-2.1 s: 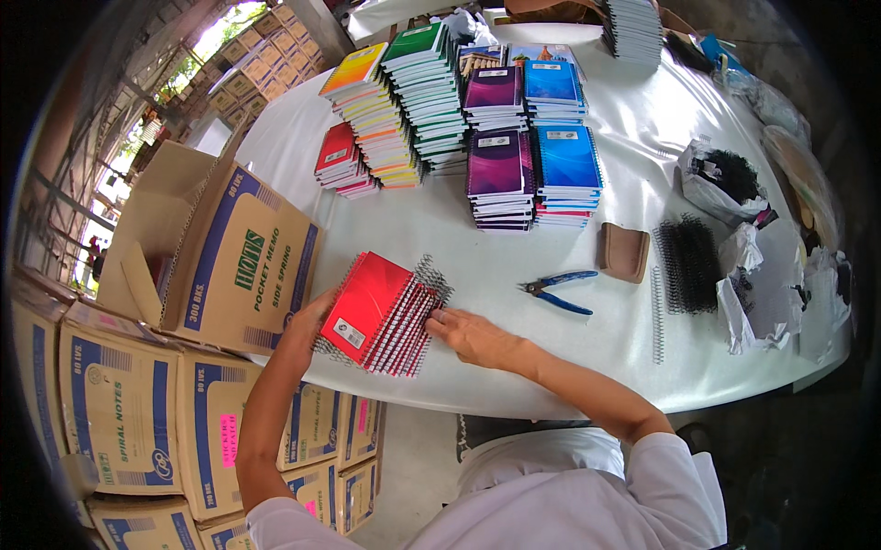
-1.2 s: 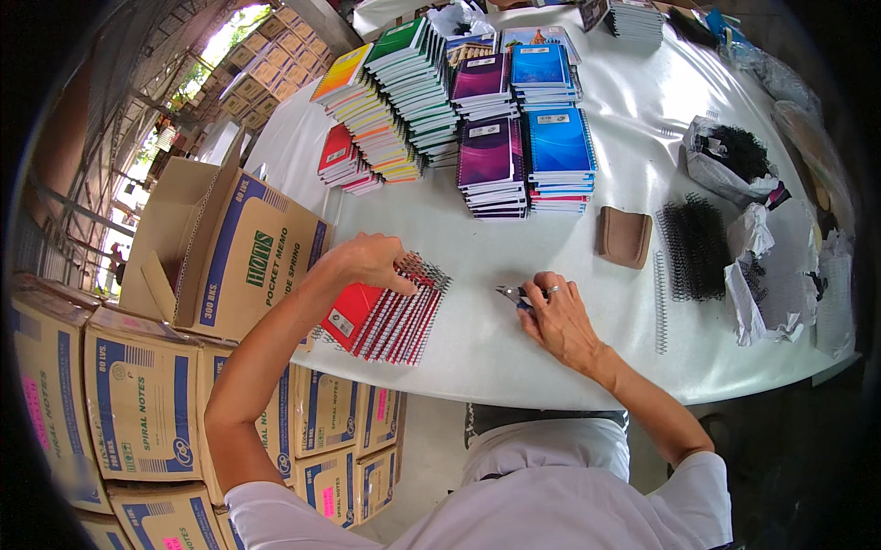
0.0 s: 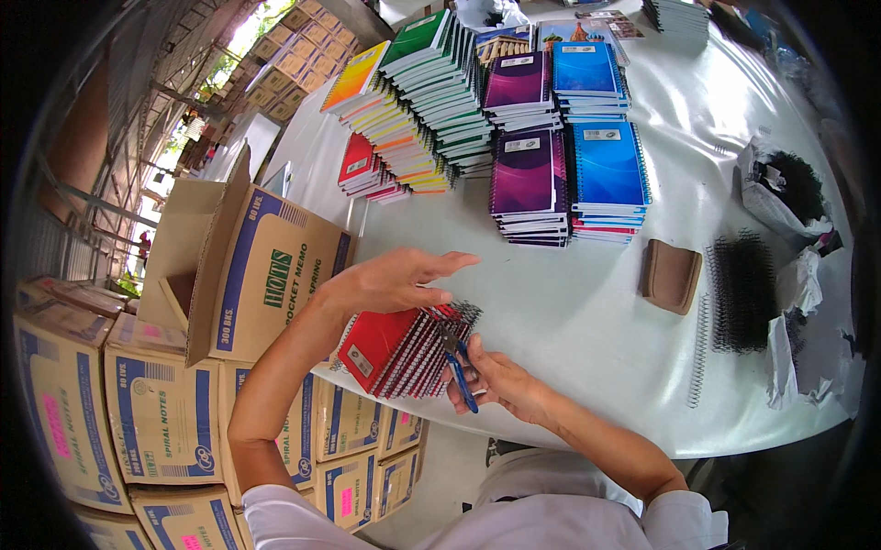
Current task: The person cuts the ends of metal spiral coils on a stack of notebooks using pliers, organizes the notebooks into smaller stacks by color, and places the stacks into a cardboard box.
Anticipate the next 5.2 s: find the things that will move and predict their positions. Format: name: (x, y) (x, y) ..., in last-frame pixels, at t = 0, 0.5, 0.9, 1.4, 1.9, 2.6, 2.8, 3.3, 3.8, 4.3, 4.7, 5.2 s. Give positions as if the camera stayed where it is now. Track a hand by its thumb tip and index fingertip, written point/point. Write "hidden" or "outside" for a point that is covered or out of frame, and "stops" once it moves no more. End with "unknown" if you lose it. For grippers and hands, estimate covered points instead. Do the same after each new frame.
left hand: (450, 303)/(473, 261) (440, 314)/(479, 269) (440, 317)/(480, 270) (438, 315)/(480, 268) (439, 312)/(476, 266) (447, 321)/(492, 276) (449, 318)/(490, 273) (447, 310)/(483, 284) (451, 315)/(476, 304) (452, 318)/(472, 305) (448, 315)/(470, 305) (455, 321)/(464, 312)
right hand: (474, 334)/(448, 381) (454, 319)/(437, 378) (454, 328)/(440, 385) (458, 330)/(436, 383) (465, 332)/(441, 386) (462, 338)/(448, 393) (469, 331)/(448, 381) (472, 325)/(445, 376) (475, 327)/(449, 376) stops

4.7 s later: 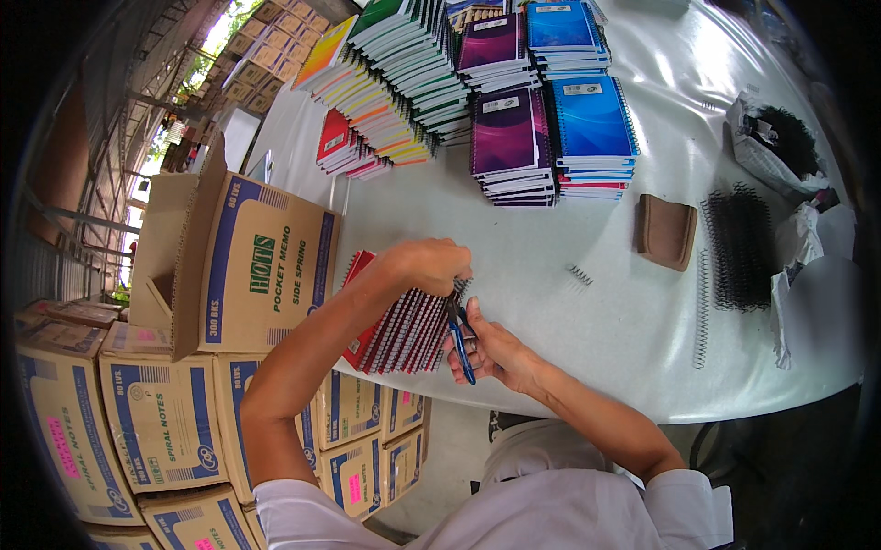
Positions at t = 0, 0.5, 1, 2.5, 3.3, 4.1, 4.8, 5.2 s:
blue-handled cutting pliers: (458, 337) (463, 331) (464, 331) (472, 330) (477, 329) (481, 322) (633, 280) (650, 287)
brown leather pad: (665, 231) (665, 231) (665, 231) (665, 231) (665, 231) (665, 231) (666, 215) (661, 200)
left hand: (438, 284)/(460, 273) (446, 290)/(454, 281) (441, 287)/(456, 281) (446, 285)/(466, 272) (450, 282)/(475, 260) (448, 279)/(476, 254) (459, 277)/(496, 256) (479, 251)/(486, 206)
right hand: (475, 296)/(451, 349) (472, 299)/(456, 352) (473, 299)/(461, 353) (475, 287)/(468, 341) (479, 282)/(469, 340) (470, 277)/(475, 334) (608, 317)/(636, 262) (481, 322)/(472, 245)

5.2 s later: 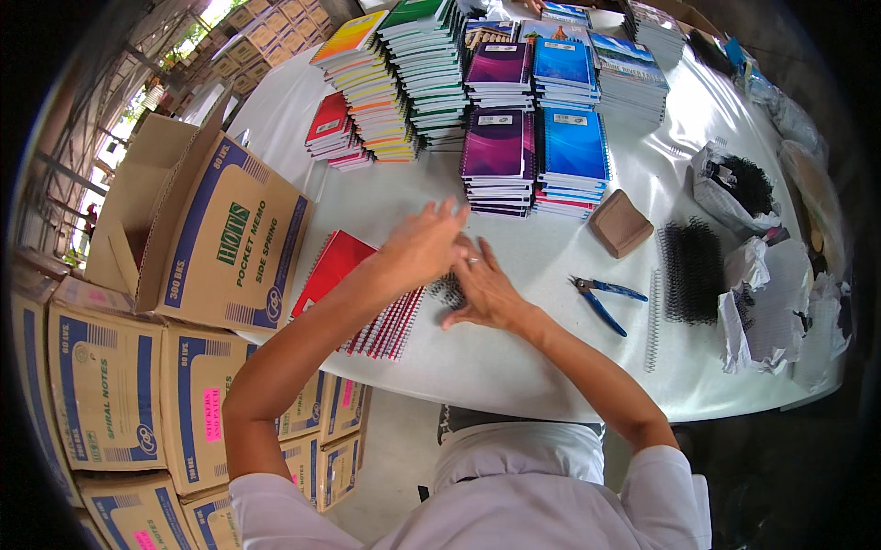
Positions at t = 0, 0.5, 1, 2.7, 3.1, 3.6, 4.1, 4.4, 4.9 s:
blue-handled cutting pliers: (604, 297) (604, 297) (604, 297) (576, 312) (543, 292) (375, 257) (375, 279) (391, 271) (396, 277)
bunch of black coil offcuts: (446, 289) (497, 287) (773, 170) hidden hidden hidden hidden hidden hidden
left hand: (453, 250)/(464, 210) (302, 311)/(267, 267) (335, 348)/(299, 342) (323, 333)/(287, 317) (354, 279)/(341, 251) (368, 278)/(355, 252) (372, 283)/(354, 249) (371, 285)/(353, 251) (375, 291)/(353, 249)
right hand: (443, 321)/(444, 245) (494, 306)/(489, 299) (763, 152)/(767, 158) (585, 331)/(566, 296) (555, 312)/(528, 283) (402, 256)/(360, 266) (394, 272)/(363, 270) (413, 271)/(395, 259) (423, 277)/(395, 263)

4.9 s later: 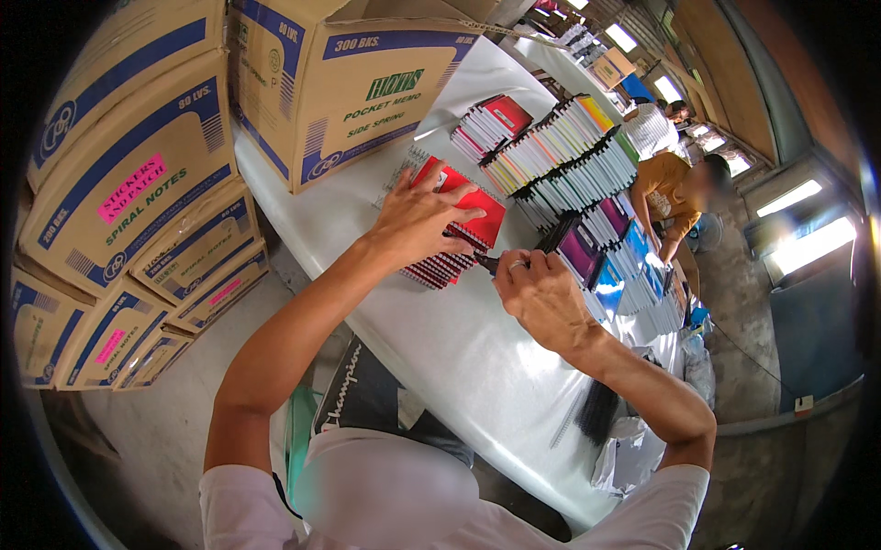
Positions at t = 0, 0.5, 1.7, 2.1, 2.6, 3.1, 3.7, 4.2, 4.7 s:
blue-handled cutting pliers: (509, 268) (505, 271) (497, 277) (492, 282) (493, 282) (494, 276) (499, 272) (496, 277) (489, 287)
left hand: (460, 257)/(478, 215) (450, 258)/(479, 213) (440, 260)/(481, 211) (441, 257)/(484, 212) stops
right hand: (525, 286)/(517, 260) (517, 291)/(509, 268) (505, 290)/(502, 277) (495, 298)/(485, 280) (495, 294)/(490, 282) (493, 290)/(481, 275) (499, 285)/(485, 267) (494, 291)/(481, 270) (482, 302)/(474, 285)

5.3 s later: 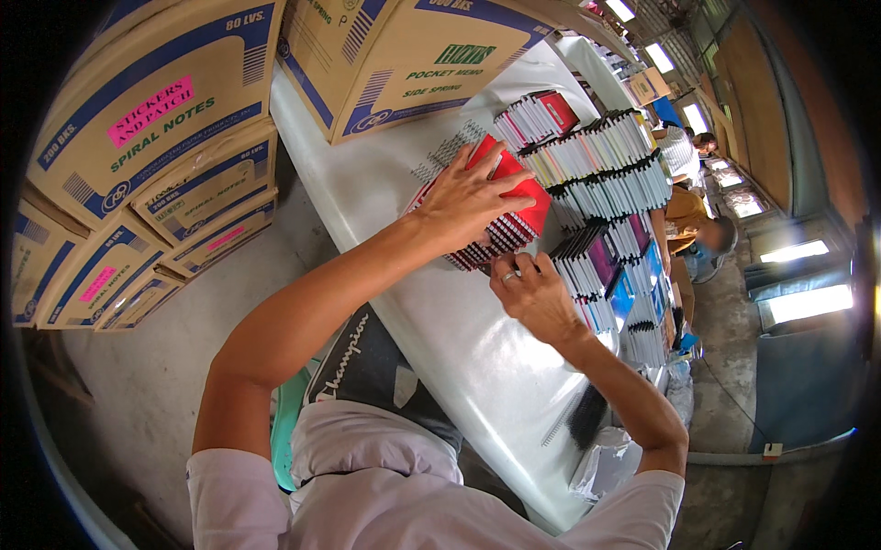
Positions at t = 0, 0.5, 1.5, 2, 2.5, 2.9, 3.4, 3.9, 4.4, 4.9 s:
stack of red spiral notebooks: (483, 205) (483, 205) (483, 205) (483, 205) (483, 205) (483, 205) (483, 205) (483, 205) (484, 207) (476, 242)
blue-handled cutting pliers: (512, 275) (509, 274) (505, 273) (503, 279) (503, 278) (502, 278) (487, 283) (535, 366) stops
left hand: (478, 234)/(529, 199) (480, 229)/(530, 200) (484, 230)/(530, 199) (473, 248)/(540, 202) (454, 264)/(490, 213) (457, 261)/(493, 215) (455, 259)/(491, 215) (426, 258)/(396, 231) (398, 188)/(394, 206) (482, 211)/(464, 219)
right hand: (509, 292)/(507, 278) (504, 288)/(495, 275) (499, 290)/(490, 278) (503, 294)/(491, 272) (501, 292)/(487, 272) (501, 294)/(488, 274) (490, 298)/(492, 281) (539, 317)/(544, 302) (497, 204)/(463, 199) (434, 333)/(455, 301)

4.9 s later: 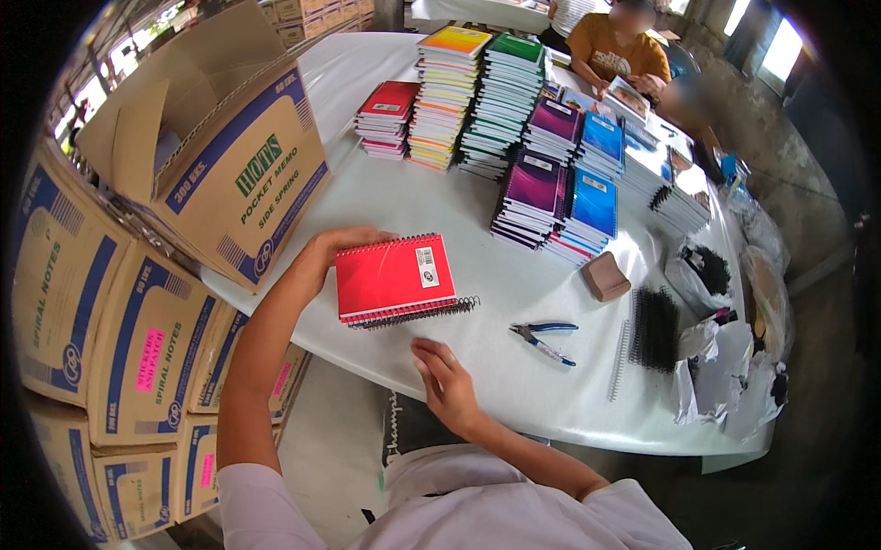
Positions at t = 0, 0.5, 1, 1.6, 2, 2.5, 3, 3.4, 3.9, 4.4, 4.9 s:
stack of red spiral notebooks: (396, 280) (394, 256) (401, 268) stops
blue-handled cutting pliers: (542, 340) (542, 340) (541, 339) (522, 322) (460, 312) (440, 289) (439, 301) (440, 307) (447, 299) (442, 315) (439, 319)
left hand: (399, 243)/(398, 257) (334, 246)/(353, 253) (421, 201)/(414, 164) (424, 275)/(431, 240) (456, 257)/(472, 234) (441, 254)/(487, 233) (440, 252)/(486, 230) (436, 249)/(484, 237) (436, 259)/(476, 251) (436, 262)/(471, 258) (434, 264)/(463, 262)
right hand: (411, 376)/(417, 338) (378, 322)/(369, 282) (537, 359)/(550, 321) (508, 338)/(517, 312) (466, 289)/(430, 314) (455, 267)/(413, 302) (459, 273)/(412, 304) (459, 279)/(415, 312) (457, 281)/(426, 317) (460, 289)/(413, 321) (458, 291)/(414, 326)

